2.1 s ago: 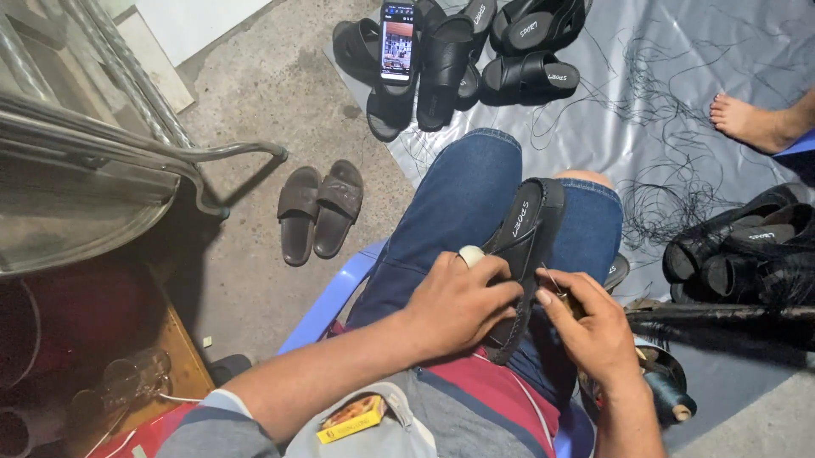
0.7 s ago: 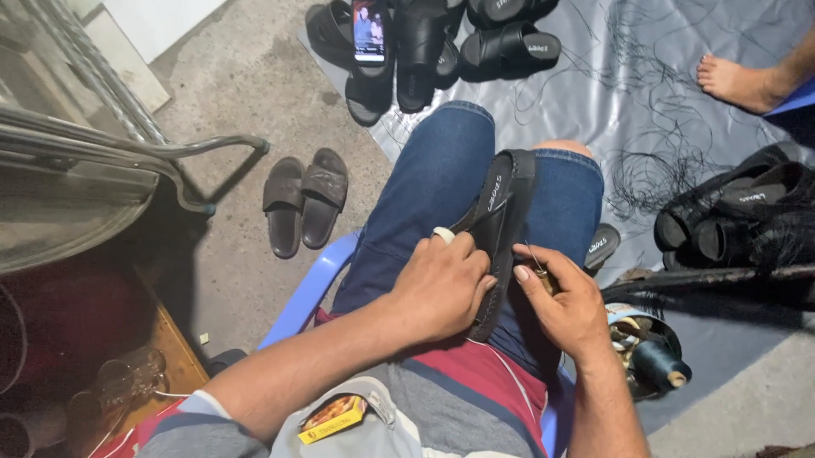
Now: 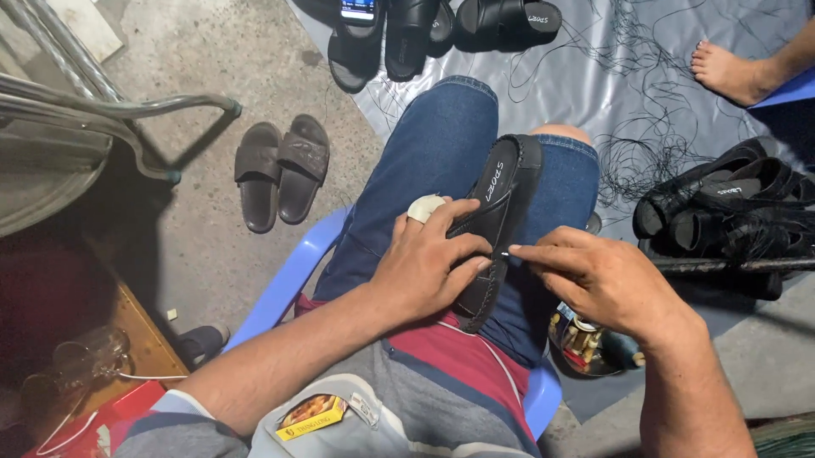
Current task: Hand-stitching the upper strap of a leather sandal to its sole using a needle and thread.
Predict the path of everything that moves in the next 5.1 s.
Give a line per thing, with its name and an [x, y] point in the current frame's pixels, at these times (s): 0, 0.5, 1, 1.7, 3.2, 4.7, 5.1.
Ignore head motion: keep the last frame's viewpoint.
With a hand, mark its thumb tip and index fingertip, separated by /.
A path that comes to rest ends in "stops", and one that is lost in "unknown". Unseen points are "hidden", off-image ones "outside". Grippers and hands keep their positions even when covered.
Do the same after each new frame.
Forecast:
left hand: [484, 265]/[486, 253] [488, 274]/[474, 250] [491, 275]/[473, 253] [495, 276]/[476, 252] [488, 269]/[473, 237] [469, 250]/[469, 237] [477, 269]/[485, 263]
right hand: [544, 276]/[513, 253] [533, 267]/[502, 248] [529, 266]/[502, 247] [528, 268]/[503, 250] [516, 277]/[507, 264] [518, 266]/[507, 252] [509, 265]/[503, 251]

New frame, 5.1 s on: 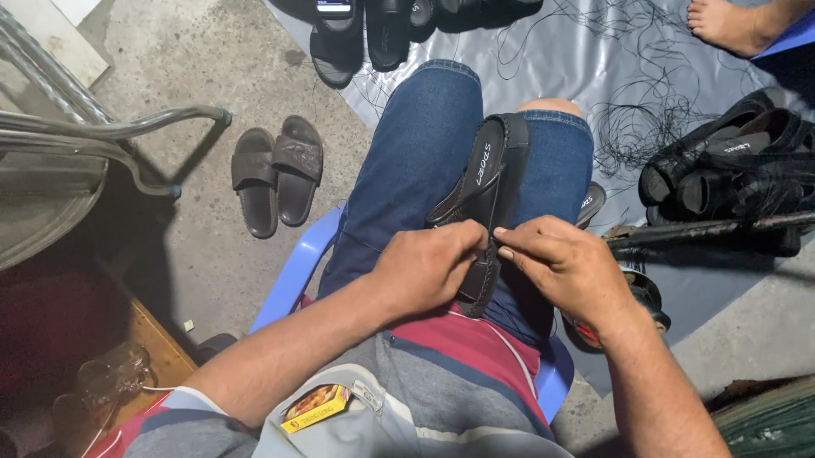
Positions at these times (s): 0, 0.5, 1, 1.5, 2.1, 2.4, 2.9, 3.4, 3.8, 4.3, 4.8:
brass-handled stitching awl: hidden hidden [561, 251] [517, 251] [580, 209] [569, 219] [550, 236] [552, 241] [541, 268] [627, 240] [509, 237]
black stitching thread: [488, 241] [498, 242] [508, 244] [473, 244] [475, 263] [474, 264] [465, 225] [501, 228] [500, 254] hidden hidden
left hand: [470, 257]/[477, 250] [471, 229]/[497, 200] [481, 259]/[485, 219] [463, 243]/[466, 222] [450, 259]/[435, 264] [447, 265]/[437, 268] [464, 247]/[484, 239] [462, 241]/[475, 221] [496, 296]/[506, 260] [54, 182]/[42, 197] [461, 230]/[472, 213]
right hand: [503, 250]/[496, 236] [598, 267]/[556, 225] [523, 249]/[524, 247] [497, 242]/[491, 231] [550, 239]/[550, 204] [513, 238]/[511, 230] [522, 232]/[519, 223] [520, 234]/[515, 224] [513, 275]/[503, 267] [609, 235]/[603, 204] [539, 259]/[508, 236]

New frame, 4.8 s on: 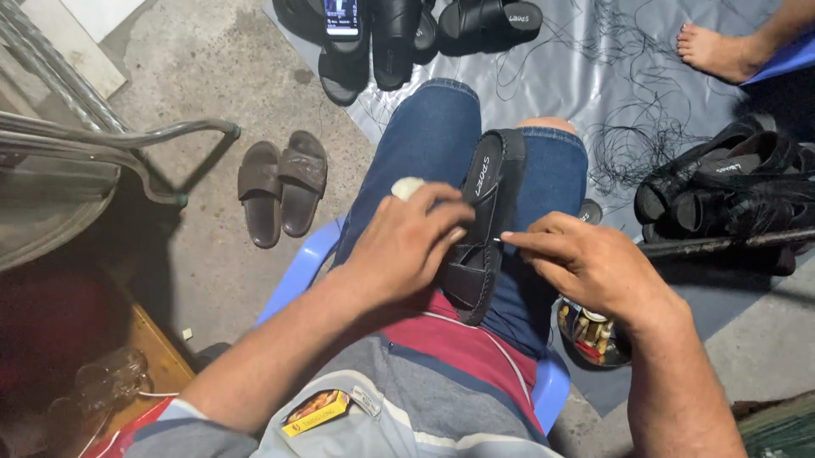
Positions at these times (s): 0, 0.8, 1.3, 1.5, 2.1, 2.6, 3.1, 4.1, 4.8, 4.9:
left hand: [458, 232]/[469, 217] [466, 228]/[506, 183] [468, 223]/[509, 183] [457, 224]/[512, 182] [459, 220]/[511, 181] [470, 213]/[494, 187] [472, 211]/[496, 185] [466, 255]/[472, 248] [463, 269]/[461, 261] [465, 279]/[465, 279]
right hand: [533, 262]/[503, 239] [533, 254]/[500, 237] [533, 251]/[502, 235] [522, 255]/[503, 234] [525, 247]/[500, 234] [518, 245]/[501, 233] [513, 244]/[502, 234] [504, 251]/[497, 239] stops

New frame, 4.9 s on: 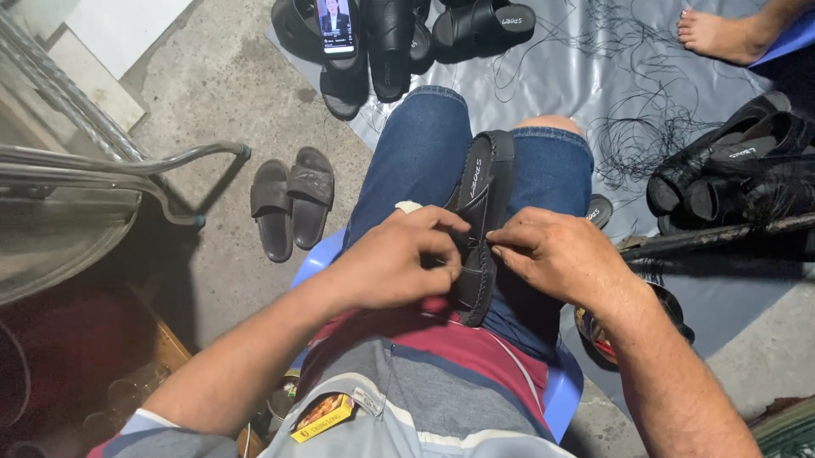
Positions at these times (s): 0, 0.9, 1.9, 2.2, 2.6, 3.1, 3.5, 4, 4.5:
brass-handled stitching awl: hidden hidden [526, 258] [580, 269] [508, 268] [571, 216] [554, 228] [530, 245] [526, 237]
black stitching thread: [471, 268] hidden [485, 255] [477, 270] [460, 264] [479, 236] hidden hidden hidden
left hand: [454, 278]/[455, 278] [461, 261]/[469, 252] [461, 263]/[471, 228] [449, 266]/[455, 234] [442, 264]/[448, 234] [436, 233]/[440, 232] [326, 238]/[336, 231] [454, 259]/[458, 235] [422, 345]/[435, 358]
right hand: [498, 249]/[490, 238] [494, 250]/[487, 234] [491, 262]/[494, 246] [525, 295]/[533, 271] [468, 269]/[468, 264] [537, 212]/[537, 203] [762, 222]/[794, 202] [501, 237]/[500, 231] [504, 229]/[507, 226]

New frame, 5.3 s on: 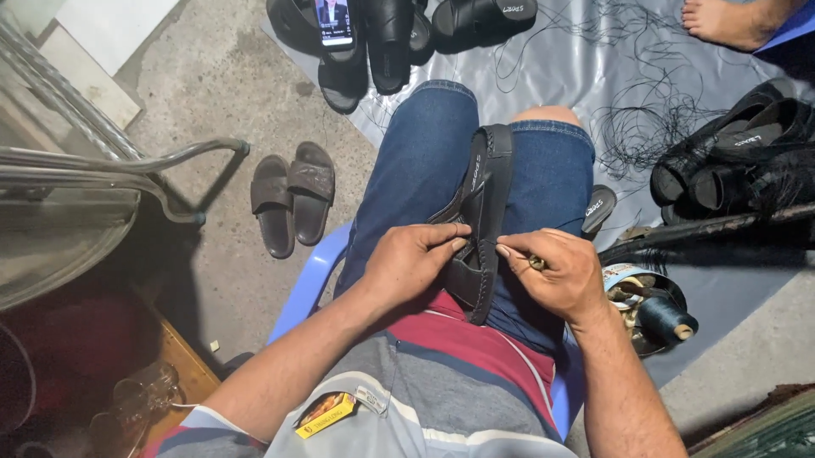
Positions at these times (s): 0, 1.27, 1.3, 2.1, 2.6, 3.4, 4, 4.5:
brass-handled stitching awl: [535, 262] [505, 329] [505, 328] [500, 298] [510, 302] [561, 290] [505, 241] [491, 239]
left hand: [460, 243]/[469, 228] [457, 220]/[464, 222] [461, 221]/[465, 227] [462, 238]/[465, 242] [376, 141]/[393, 145] [486, 249]/[480, 189] [460, 245]/[455, 213] [461, 242]/[463, 203]
right hand: [503, 246]/[496, 242] [482, 324]/[489, 277] [481, 324]/[485, 280] [478, 306]/[476, 264] [484, 301]/[485, 270] [533, 288]/[527, 249] [517, 260]/[501, 237] [517, 255]/[494, 237]

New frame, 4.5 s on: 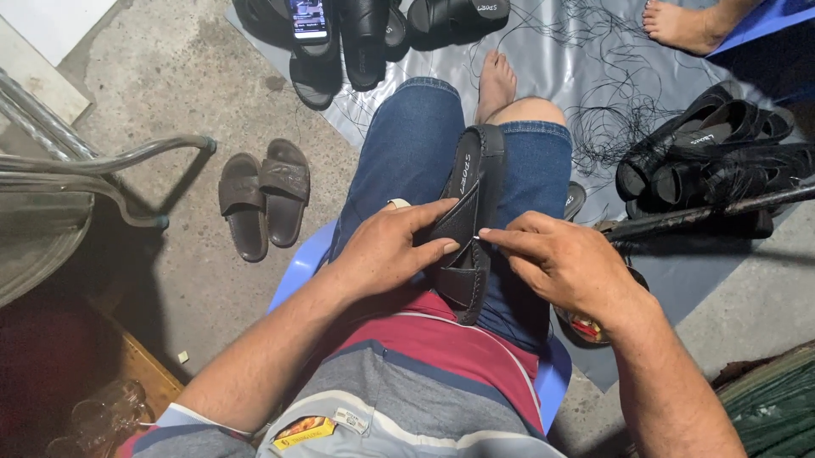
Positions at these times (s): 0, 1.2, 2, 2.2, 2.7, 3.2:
left hand: [455, 242]/[454, 203] [468, 255]/[482, 213] [451, 222]/[464, 217] [447, 211]/[459, 198] [437, 225]/[455, 212] [480, 251]/[489, 202]
right hand: [508, 253]/[485, 236] [479, 254]/[487, 245] [486, 257]/[475, 213] [488, 256]/[478, 212] [488, 258]/[483, 228] [565, 268]/[533, 216]

